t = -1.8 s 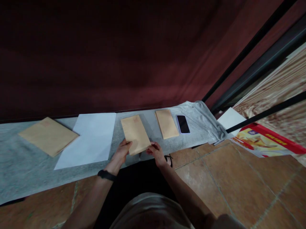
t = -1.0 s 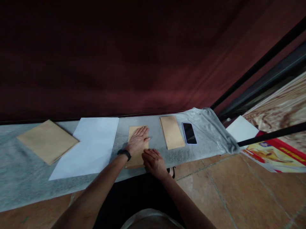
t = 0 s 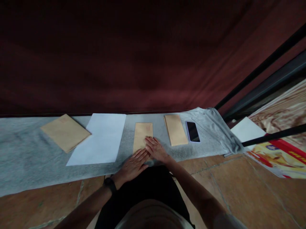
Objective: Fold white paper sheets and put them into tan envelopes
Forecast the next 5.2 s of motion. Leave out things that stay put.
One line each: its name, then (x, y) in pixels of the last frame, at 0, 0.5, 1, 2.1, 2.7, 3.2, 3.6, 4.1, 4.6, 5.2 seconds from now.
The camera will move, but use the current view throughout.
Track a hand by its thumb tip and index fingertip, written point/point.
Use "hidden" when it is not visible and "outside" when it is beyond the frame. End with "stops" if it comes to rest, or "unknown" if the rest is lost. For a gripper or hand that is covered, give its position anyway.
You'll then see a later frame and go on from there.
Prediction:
left hand: (148, 166)/(151, 154) (145, 163)/(151, 155) (145, 165)/(151, 157) (146, 165)/(151, 157) (140, 162)/(144, 156) (140, 158)/(143, 155) (138, 166)/(142, 157) (138, 160)/(139, 152) (140, 154)/(137, 153) (141, 150)/(140, 147)
right hand: (147, 147)/(144, 140) (146, 136)/(146, 127) (148, 155)/(145, 145) (148, 144)/(147, 134) (152, 161)/(148, 154) (150, 158)/(146, 155) (144, 167)/(142, 158) (149, 165)/(147, 157) (148, 163)/(146, 154) (150, 160)/(147, 150)

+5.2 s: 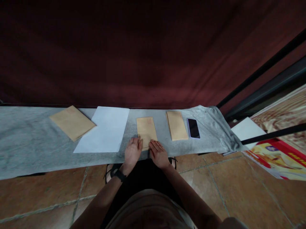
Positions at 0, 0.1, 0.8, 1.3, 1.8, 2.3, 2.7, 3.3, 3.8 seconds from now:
left hand: (143, 142)/(142, 139) (148, 140)/(148, 135) (154, 129)/(155, 122) (150, 147)/(153, 138) (139, 153)/(149, 148) (139, 155)/(146, 148) (146, 159)/(148, 148) (150, 160)/(151, 148) (150, 159)/(152, 148)
right hand: (151, 152)/(148, 143) (148, 154)/(149, 144) (147, 155)/(149, 143) (149, 153)/(150, 143) (155, 151)/(153, 143) (153, 152)/(151, 144) (149, 158)/(150, 147) (146, 136)/(144, 129) (141, 134)/(139, 128)

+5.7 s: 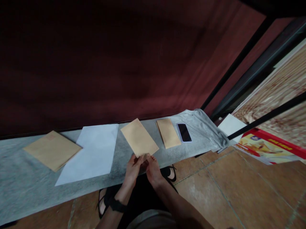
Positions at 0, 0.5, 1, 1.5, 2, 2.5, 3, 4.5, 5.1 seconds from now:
tan envelope: (139, 139) (139, 145) stops
left hand: (143, 155)/(142, 153) (139, 160)/(136, 160) (145, 144)/(143, 137) (148, 142)/(148, 134) (149, 151)/(150, 142) (150, 167)/(154, 156) (150, 179)/(152, 165) (152, 176)/(153, 162) (153, 175)/(153, 163)
right hand: (147, 153)/(143, 155) (148, 165)/(145, 160) (146, 173)/(143, 161) (147, 173)/(143, 160) (149, 171)/(144, 165) (154, 167)/(149, 165) (145, 160)/(140, 155) (143, 144)/(141, 136) (146, 157)/(141, 148)

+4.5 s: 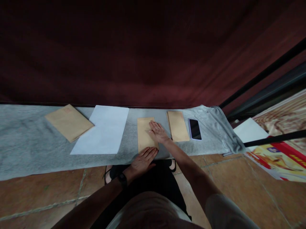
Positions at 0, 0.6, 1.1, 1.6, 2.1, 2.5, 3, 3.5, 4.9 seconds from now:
left hand: (155, 164)/(158, 152) (156, 163)/(158, 152) (151, 151)/(154, 143) (156, 133)/(156, 124) (156, 144)/(157, 135) (155, 158)/(157, 147) (148, 165)/(149, 152) (149, 164)/(149, 151) (151, 160)/(152, 151)
right hand: (150, 132)/(150, 124) (152, 146)/(148, 136) (154, 162)/(152, 150) (156, 160)/(152, 151) (158, 157)/(154, 151) (159, 155)/(154, 150) (154, 160)/(153, 150) (153, 157)/(151, 148) (151, 145)/(152, 136)

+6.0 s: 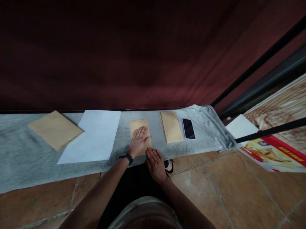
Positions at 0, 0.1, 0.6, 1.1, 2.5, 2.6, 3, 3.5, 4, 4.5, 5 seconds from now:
left hand: (148, 138)/(147, 129) (147, 144)/(146, 134) (137, 157)/(140, 149) (136, 158)/(139, 151) (148, 166)/(150, 153) (147, 167)/(149, 154) (145, 167)/(149, 154) (145, 165)/(147, 152) (142, 165)/(140, 152) (154, 146)/(152, 135) (151, 137)/(149, 128)
right hand: (148, 161)/(146, 151) (148, 161)/(146, 151) (153, 158)/(152, 149) (148, 159)/(147, 149) (143, 134)/(145, 126) (142, 138)/(144, 129) (146, 147)/(148, 138) (143, 162)/(145, 149) (146, 162)/(148, 150) stops

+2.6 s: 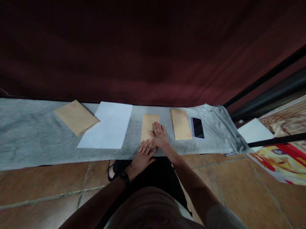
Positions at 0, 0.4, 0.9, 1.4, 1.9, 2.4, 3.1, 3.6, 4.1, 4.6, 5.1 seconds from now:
left hand: (155, 159)/(158, 147) (153, 159)/(157, 147) (153, 158)/(156, 146) (151, 157)/(149, 144) (163, 140)/(161, 130) (160, 132)/(159, 123) (148, 147)/(150, 138) (149, 147)/(150, 137) (145, 142)/(142, 133) (150, 145)/(147, 144) (148, 144)/(147, 143)
right hand: (152, 132)/(154, 124) (155, 141)/(157, 132) (152, 154)/(154, 142) (154, 154)/(157, 143) (154, 155)/(157, 144) (154, 154)/(157, 143) (157, 150)/(158, 141) (159, 142)/(158, 140) (158, 140)/(158, 138) unknown

